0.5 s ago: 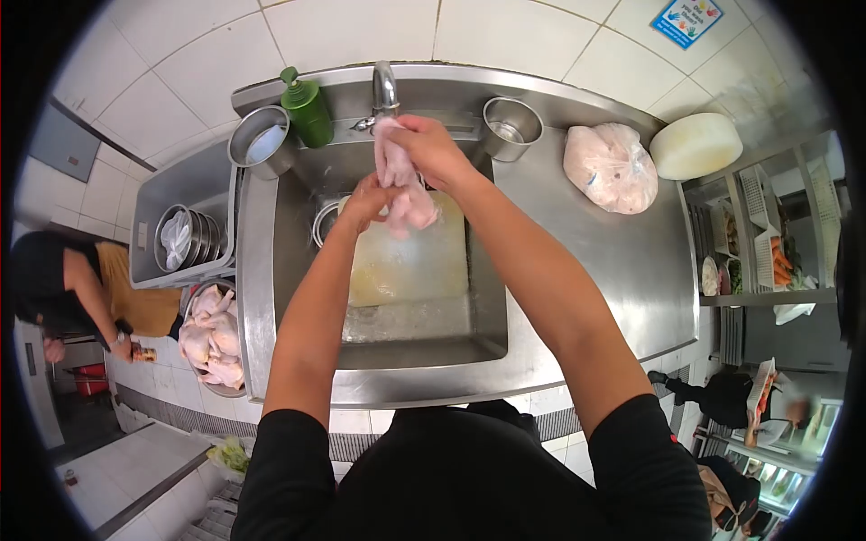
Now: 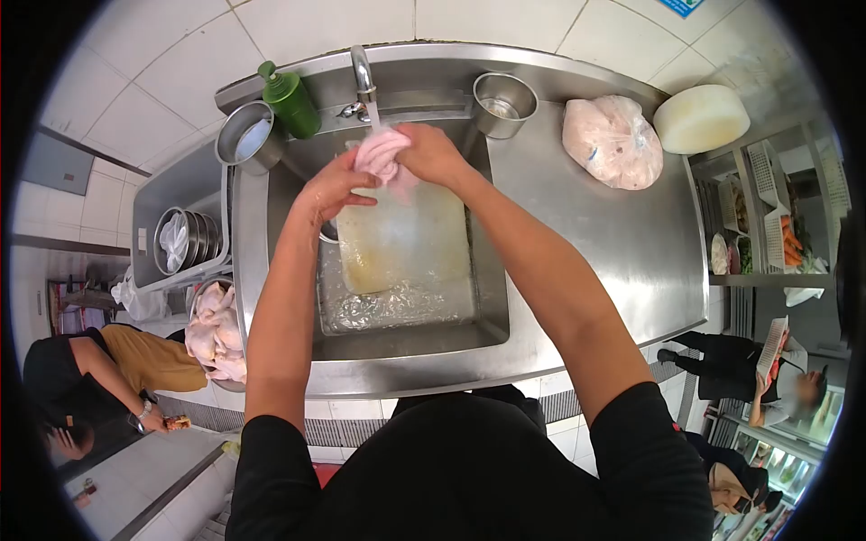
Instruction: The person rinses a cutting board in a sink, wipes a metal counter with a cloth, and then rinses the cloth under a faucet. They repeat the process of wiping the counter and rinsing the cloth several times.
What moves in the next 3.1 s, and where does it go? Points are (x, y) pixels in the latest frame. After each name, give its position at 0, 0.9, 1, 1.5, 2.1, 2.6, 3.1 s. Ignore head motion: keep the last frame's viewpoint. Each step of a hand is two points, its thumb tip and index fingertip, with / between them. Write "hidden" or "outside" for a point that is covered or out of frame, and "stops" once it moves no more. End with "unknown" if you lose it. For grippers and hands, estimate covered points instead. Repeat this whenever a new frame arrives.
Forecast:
pink cloth: (382, 154) (339, 171) (335, 182) (384, 296) (407, 307) (506, 309) (534, 351)
left hand: (378, 168)/(375, 135) (338, 179)/(338, 167) (346, 191)/(346, 181) (398, 311)/(389, 310) (421, 322)/(410, 324) (353, 157)/(358, 165) (337, 101)/(340, 101)
right hand: (395, 157)/(392, 143) (351, 177)/(348, 164) (345, 184)/(340, 174) (395, 291)/(396, 284) (419, 308)/(422, 294) (495, 330)/(508, 301) (525, 365)/(542, 348)

